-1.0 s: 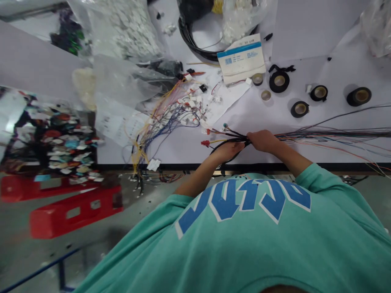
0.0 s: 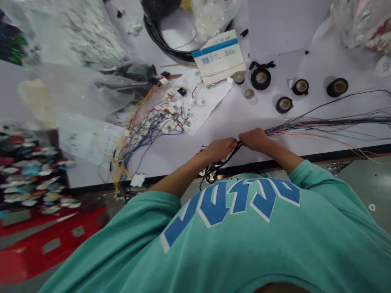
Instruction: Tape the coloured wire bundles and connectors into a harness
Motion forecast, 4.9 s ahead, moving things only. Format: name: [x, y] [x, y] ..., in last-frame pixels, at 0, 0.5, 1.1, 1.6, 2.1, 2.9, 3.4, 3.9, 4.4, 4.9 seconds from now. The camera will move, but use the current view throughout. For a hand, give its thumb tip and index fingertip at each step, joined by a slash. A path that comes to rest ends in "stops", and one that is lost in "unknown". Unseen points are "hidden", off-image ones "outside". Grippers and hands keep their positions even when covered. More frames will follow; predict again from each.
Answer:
multicoloured wire bundle with connectors: [270, 131] [268, 133] [263, 132] [265, 131] [265, 136] [260, 138] [269, 123] stops
black tape roll: [284, 104] [284, 104] [284, 104] [284, 104] [276, 108] [262, 129] [256, 156] [253, 154] [248, 154] [247, 153]
left hand: [234, 143]/[234, 148] [243, 150]/[235, 154] [244, 150]/[237, 154] [245, 144]/[239, 151] [244, 148]/[237, 156] [243, 147]/[238, 155] [247, 137]/[245, 145] [247, 135]/[244, 145] [242, 137]/[242, 144] [241, 138]/[241, 145]
right hand: [243, 139]/[242, 139] [274, 127]/[278, 128] [270, 126]/[276, 127] [274, 134]/[273, 128] [273, 115]/[267, 108] [267, 127]/[267, 127] [256, 143]/[258, 142] [253, 140]/[252, 141] [245, 140]/[242, 140] [242, 140]/[242, 128]

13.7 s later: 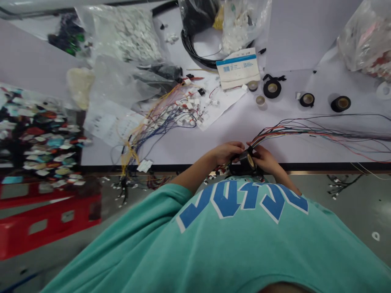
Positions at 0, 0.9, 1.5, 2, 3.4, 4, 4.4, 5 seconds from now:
multicoloured wire bundle with connectors: [272, 131] [274, 130] [278, 127] [274, 125] [274, 118] [274, 123] stops
black tape roll: [247, 161] [249, 152] [245, 139] [239, 133] [244, 133] [242, 143] [240, 156] [249, 150]
left hand: [245, 153]/[244, 151] [242, 155]/[243, 150] [243, 150]/[242, 145] [244, 149]/[240, 143] [247, 146]/[248, 132] [239, 148]/[238, 147] [242, 153]/[242, 147] [246, 150]/[245, 148]
right hand: [249, 159]/[243, 147] [244, 158]/[245, 144] [256, 134]/[256, 135] [239, 135]/[237, 125] [248, 143]/[249, 137] [248, 148]/[247, 145] [250, 151]/[247, 149] [248, 159]/[247, 150]

